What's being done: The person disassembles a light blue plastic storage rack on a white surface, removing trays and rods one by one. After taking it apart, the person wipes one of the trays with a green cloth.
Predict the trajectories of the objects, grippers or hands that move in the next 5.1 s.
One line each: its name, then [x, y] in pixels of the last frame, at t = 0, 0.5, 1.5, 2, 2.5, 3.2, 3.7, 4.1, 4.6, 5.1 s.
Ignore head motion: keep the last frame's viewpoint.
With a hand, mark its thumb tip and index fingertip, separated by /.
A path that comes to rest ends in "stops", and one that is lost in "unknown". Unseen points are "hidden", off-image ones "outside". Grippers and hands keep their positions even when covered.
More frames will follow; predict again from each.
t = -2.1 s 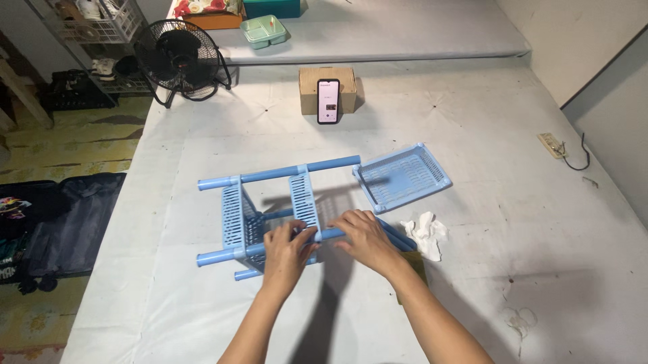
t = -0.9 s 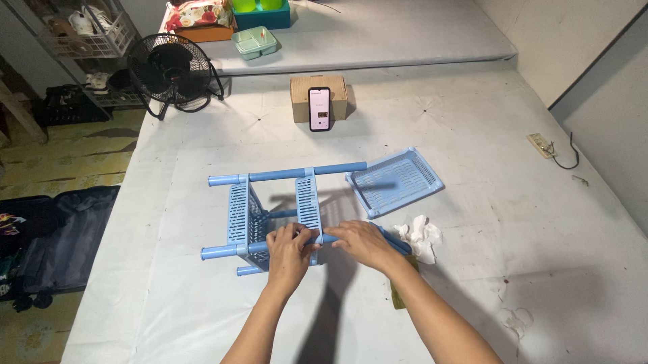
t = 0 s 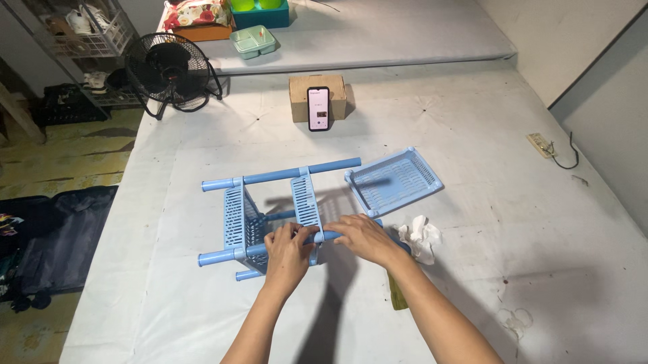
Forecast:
light blue plastic storage rack: [266, 222] [269, 220] [269, 219] [269, 217] [271, 217] [271, 219] [268, 221] [272, 223] [245, 222] [257, 222]
light blue slotted basket tray: [305, 208] [308, 208] [307, 208] [309, 205] [310, 206] [308, 208] [306, 208] [312, 212] [280, 206] [296, 211]
blue plastic rod: [352, 233] [354, 236] [353, 236] [355, 236] [355, 237] [354, 239] [353, 236] [359, 244] [397, 222] [388, 242]
blue plastic rod: [335, 165] [335, 165] [335, 165] [335, 165] [335, 165] [335, 165] [335, 165] [335, 165] [307, 157] [330, 167]
left hand: [312, 246]/[317, 229] [320, 245]/[317, 233] [319, 246]/[316, 236] [319, 244]/[317, 234] [321, 246]/[318, 235] [319, 248]/[317, 236] [320, 247]/[316, 236] [322, 252]/[319, 242] [294, 235]/[290, 226] [309, 247]/[304, 237]
right hand: [335, 244]/[326, 229] [332, 246]/[329, 231] [340, 246]/[327, 230] [334, 241]/[329, 239] [336, 248]/[330, 231] [333, 246]/[323, 242] [336, 246]/[328, 229] [336, 253]/[328, 254] [379, 226]/[367, 215] [385, 242]/[377, 224]

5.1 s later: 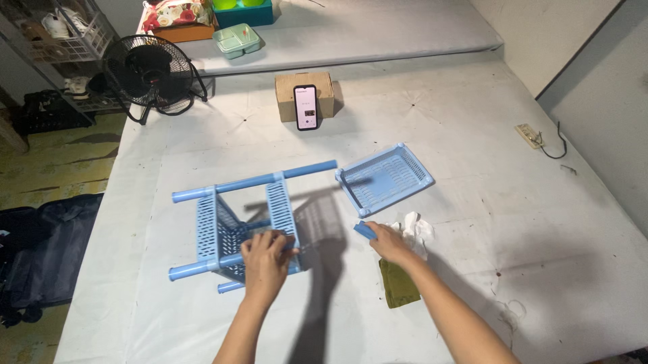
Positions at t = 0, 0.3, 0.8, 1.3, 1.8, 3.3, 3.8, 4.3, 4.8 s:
light blue plastic storage rack: [241, 227] [259, 226] [262, 225] [259, 230] [259, 232] [260, 227] [265, 230] [241, 231] [263, 232]
light blue slotted basket tray: [281, 214] [299, 217] [303, 215] [303, 219] [303, 220] [306, 226] [309, 228] [283, 230] [306, 229]
blue plastic rod: [378, 240] [363, 246] [361, 244] stops
blue plastic rod: [310, 169] [333, 174] [333, 173] [334, 178] [334, 177] [346, 193] [354, 205] [389, 210] [366, 236]
left hand: [296, 250]/[290, 240] [313, 258]/[309, 245] [299, 237]/[299, 222] [314, 217]/[297, 193] [315, 217]/[299, 195] [315, 231]/[309, 204] [322, 228]/[315, 200] [290, 215]/[280, 190] [314, 213]/[297, 195]
right hand: [374, 240]/[367, 223] [357, 246]/[356, 229] [359, 243]/[358, 232] [372, 183]/[366, 173] [315, 194]/[308, 175] [330, 200]/[334, 200] [327, 209]/[326, 210] [369, 212]/[367, 198] [359, 236]/[357, 218]

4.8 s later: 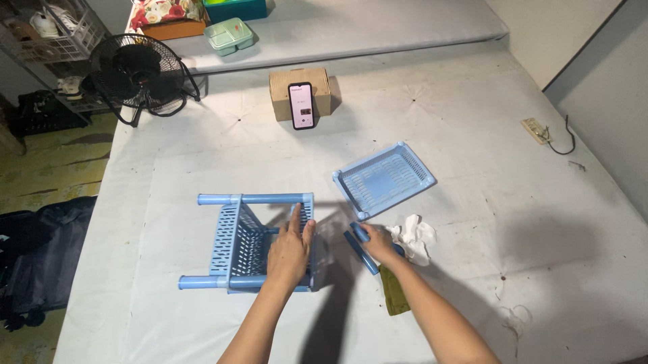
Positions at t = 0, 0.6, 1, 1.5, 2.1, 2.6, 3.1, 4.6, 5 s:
light blue plastic storage rack: [259, 244] [265, 242] [265, 241] [258, 224] [260, 233] [263, 230] [285, 218] [305, 229] [306, 222]
light blue slotted basket tray: [305, 240] [306, 239] [307, 236] [298, 206] [297, 201] [299, 199] [315, 194] [308, 210] [309, 206]
blue plastic rod: [369, 241] [365, 250] [367, 259] stops
left hand: [312, 223]/[295, 203] [295, 277]/[300, 252] [303, 289]/[303, 252] [298, 245]/[294, 222] [297, 235]/[285, 219] [291, 235]/[283, 216] [290, 259]/[280, 240] [272, 258]/[264, 245] [276, 260]/[265, 250]
right hand: [361, 240]/[359, 221] [367, 250]/[363, 237] [347, 245]/[343, 238] [316, 259]/[315, 241] [314, 239]/[313, 229] [317, 235]/[317, 226] [329, 230]/[318, 219] [322, 229]/[307, 224] [277, 273]/[259, 245]

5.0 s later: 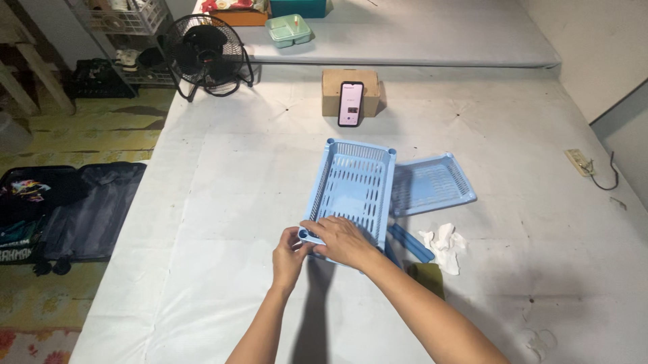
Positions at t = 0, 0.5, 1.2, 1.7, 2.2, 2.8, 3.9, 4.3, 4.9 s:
light blue plastic storage rack: [347, 210] [353, 211] [356, 231] [360, 230] [356, 230] [342, 225] [333, 208] stops
light blue slotted basket tray: [352, 195] [356, 189] [364, 194] [370, 194] [367, 192] [345, 215] [334, 197] [334, 185] [336, 187]
left hand: [312, 241]/[302, 230] [326, 235]/[318, 226] [334, 219]/[321, 206] [340, 227]/[325, 203] [323, 234]/[315, 221] [285, 228]/[282, 217] [314, 231]/[321, 226] [330, 249]/[339, 243] [324, 262]/[328, 259]
right hand: [316, 251]/[303, 222] [328, 236]/[316, 216] [344, 220]/[332, 205] [351, 212]/[340, 198] [341, 216]/[337, 196] [405, 211]/[390, 197] [374, 222]/[377, 211] [398, 218]/[381, 213] [406, 222]/[387, 212]

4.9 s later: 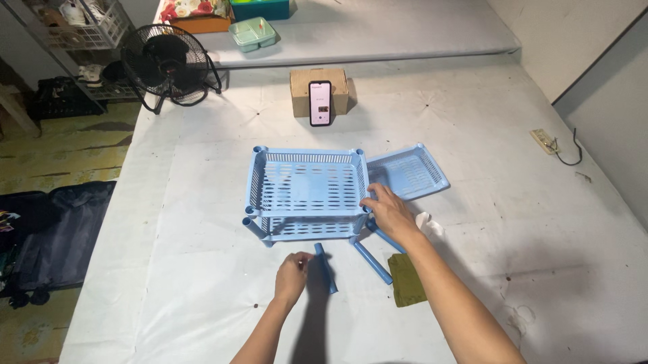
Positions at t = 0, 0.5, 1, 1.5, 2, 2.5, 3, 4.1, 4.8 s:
light blue plastic storage rack: [308, 202] [310, 205] [309, 205] [309, 205] [309, 205] [311, 197] [303, 192] [298, 216] [294, 220]
light blue slotted basket tray: [308, 184] [311, 189] [310, 189] [310, 189] [310, 189] [312, 184] [305, 178] [331, 192] [331, 200]
blue plastic rod: [326, 268] [326, 268] [320, 270] [321, 267] [371, 254] [375, 245] [372, 238] hidden hidden
left hand: [305, 260]/[309, 257] [294, 266]/[298, 260] [285, 263]/[290, 257] [288, 269]/[296, 262] [324, 252]/[331, 245] [362, 235]/[356, 224] [355, 228]/[347, 224] [335, 236]/[330, 222] [348, 244]/[342, 229]
right hand: [380, 212]/[361, 204] [368, 234]/[362, 222] [322, 274]/[328, 265] [323, 278]/[327, 270] [372, 264]/[376, 260] [372, 251]/[375, 238] [370, 260]/[374, 246] [373, 221]/[370, 210] [352, 239]/[346, 224]

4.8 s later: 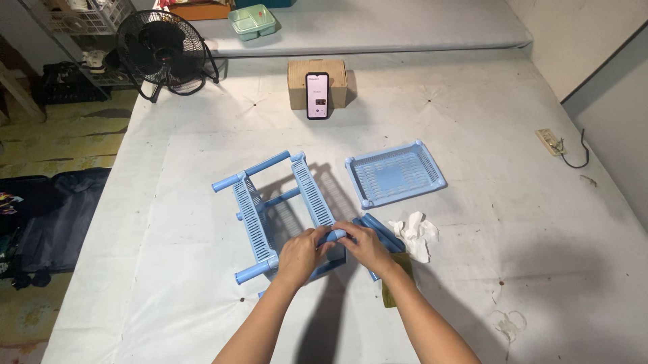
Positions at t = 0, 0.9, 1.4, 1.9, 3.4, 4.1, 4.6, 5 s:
light blue plastic storage rack: [276, 219] [285, 217] [280, 216] [284, 212] [284, 218] [267, 221] [258, 224] [271, 222]
light blue slotted basket tray: [315, 200] [328, 196] [326, 199] [336, 197] [340, 203] [346, 206] [360, 188] [379, 163]
left hand: [334, 245]/[328, 229] [335, 244]/[330, 229] [317, 221]/[314, 200] [330, 245]/[326, 231] [332, 244]/[335, 224] [324, 240]/[321, 224] [305, 231]/[298, 212] [304, 226]/[296, 208]
right hand: [339, 240]/[333, 224] [349, 230]/[350, 211] [346, 247]/[351, 245] [345, 215]/[340, 214] [354, 239]/[343, 223] [363, 227]/[365, 210] [379, 204]/[377, 197] [382, 207]/[383, 196]

